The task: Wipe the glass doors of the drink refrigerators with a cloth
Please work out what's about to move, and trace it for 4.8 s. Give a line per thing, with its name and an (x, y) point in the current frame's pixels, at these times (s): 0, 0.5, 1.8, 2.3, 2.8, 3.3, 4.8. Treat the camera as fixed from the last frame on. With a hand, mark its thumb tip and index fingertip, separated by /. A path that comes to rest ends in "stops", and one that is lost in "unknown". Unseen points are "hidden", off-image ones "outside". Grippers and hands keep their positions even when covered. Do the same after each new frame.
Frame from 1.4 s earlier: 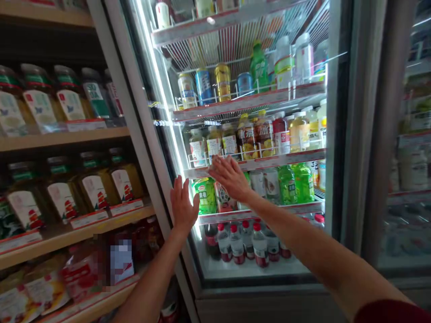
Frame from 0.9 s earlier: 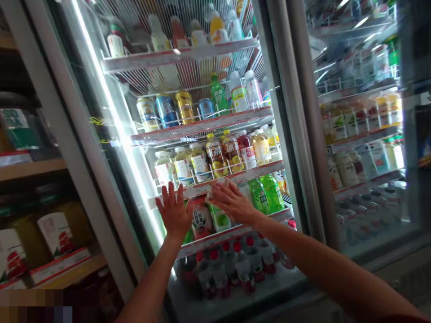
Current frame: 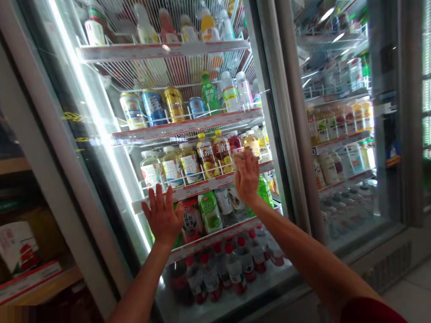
small beige cloth: (244, 159) (249, 155) (204, 177) (193, 178) (196, 166) (182, 161) (157, 171)
right hand: (240, 171)/(237, 155) (242, 166)/(242, 149) (207, 192)/(194, 184) (199, 194)/(183, 182) (227, 165)/(223, 147) (241, 160)/(237, 147) unknown

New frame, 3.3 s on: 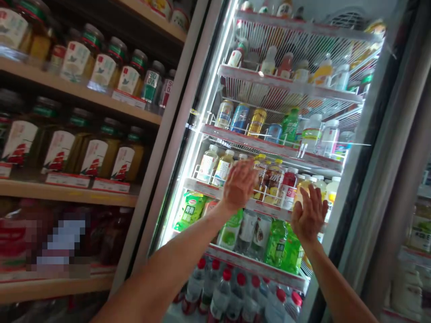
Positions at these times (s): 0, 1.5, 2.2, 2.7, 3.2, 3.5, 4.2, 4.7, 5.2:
small beige cloth: (246, 171) (223, 167) (244, 165) (233, 159) (249, 171) (266, 174) (226, 155) (253, 152) (244, 149)
left hand: (254, 187)/(257, 174) (221, 183)/(226, 170) (245, 179)/(252, 170) (231, 171)/(237, 161) (242, 183)/(253, 175) (256, 183)/(267, 174) (226, 169)/(233, 158) (260, 176)/(269, 167) (242, 162)/(247, 150)

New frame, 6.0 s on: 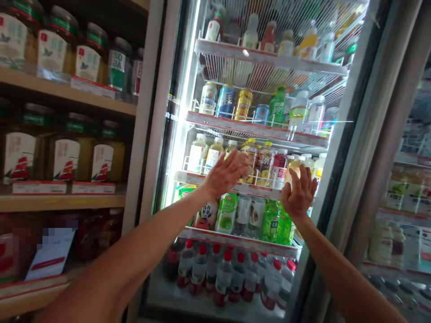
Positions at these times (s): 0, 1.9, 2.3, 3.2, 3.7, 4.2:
small beige cloth: (241, 161) (316, 159) (319, 156) (262, 139) (293, 138) (300, 142)
left hand: (233, 172)/(243, 161) (215, 178)/(212, 156) stops
right hand: (286, 184)/(289, 169) (295, 163)/(308, 146) (302, 165)/(309, 149) (255, 151)/(258, 130) (279, 150)/(287, 131) (284, 153)/(295, 133)

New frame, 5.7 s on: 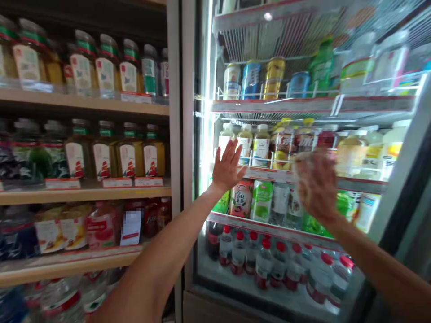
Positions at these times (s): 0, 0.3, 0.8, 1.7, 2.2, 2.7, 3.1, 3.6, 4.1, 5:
small beige cloth: hidden (410, 161) (387, 125) (235, 90) (228, 86) (213, 94) (290, 120) (274, 123) (302, 154) (254, 133)
left hand: (246, 167)/(242, 145) (246, 166)/(245, 145) (246, 166)/(245, 144) (251, 102)/(243, 83) (243, 97)/(239, 78) (228, 103)/(223, 87) (280, 132)/(288, 122) (262, 135)/(275, 127) (293, 165)/(300, 158) (250, 144)/(255, 126)

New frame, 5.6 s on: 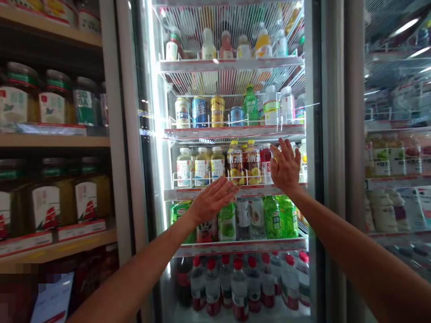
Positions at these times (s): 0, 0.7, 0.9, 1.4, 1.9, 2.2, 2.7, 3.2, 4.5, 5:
small beige cloth: (228, 188) (186, 170) (198, 205) (213, 198) (247, 192) (271, 188) (306, 204) (316, 217) (247, 194) (265, 177)
left hand: (216, 193)/(230, 185) (192, 189)/(200, 177) (188, 216)/(200, 208) (209, 216)/(219, 207) (243, 203)/(255, 195) (268, 205)/(281, 197) (303, 221)/(318, 214) (303, 231)/(307, 210) (223, 207)/(223, 192) (223, 207)/(224, 191)
right hand: (272, 160)/(270, 145) (273, 159)/(270, 144) (270, 165)/(269, 148) (271, 194)/(266, 177) (291, 223)/(286, 205) (310, 235)/(304, 216) (344, 249)/(339, 228) (311, 238)/(312, 217) (247, 207)/(242, 191) (260, 191)/(261, 174)

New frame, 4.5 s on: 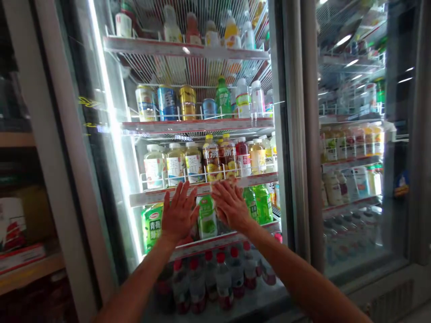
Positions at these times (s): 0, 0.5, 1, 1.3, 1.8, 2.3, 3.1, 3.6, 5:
small beige cloth: (224, 188) (240, 170) (242, 164) (269, 158) (260, 153) (252, 152) (248, 121) (245, 123) (130, 191)
left hand: (199, 205)/(198, 188) (200, 204)/(199, 188) (200, 205)/(198, 187) (199, 205)/(197, 188) (199, 205)/(197, 188) (190, 201)/(190, 183) (159, 176)/(148, 156) (159, 177)/(148, 157) (79, 200)/(73, 179)
right hand: (224, 201)/(218, 186) (236, 184)/(236, 166) (235, 178)/(235, 160) (261, 167)/(266, 150) (253, 163)/(255, 146) (244, 166)/(243, 149) (241, 131)/(243, 114) (233, 133)/(235, 116) (130, 211)/(115, 202)

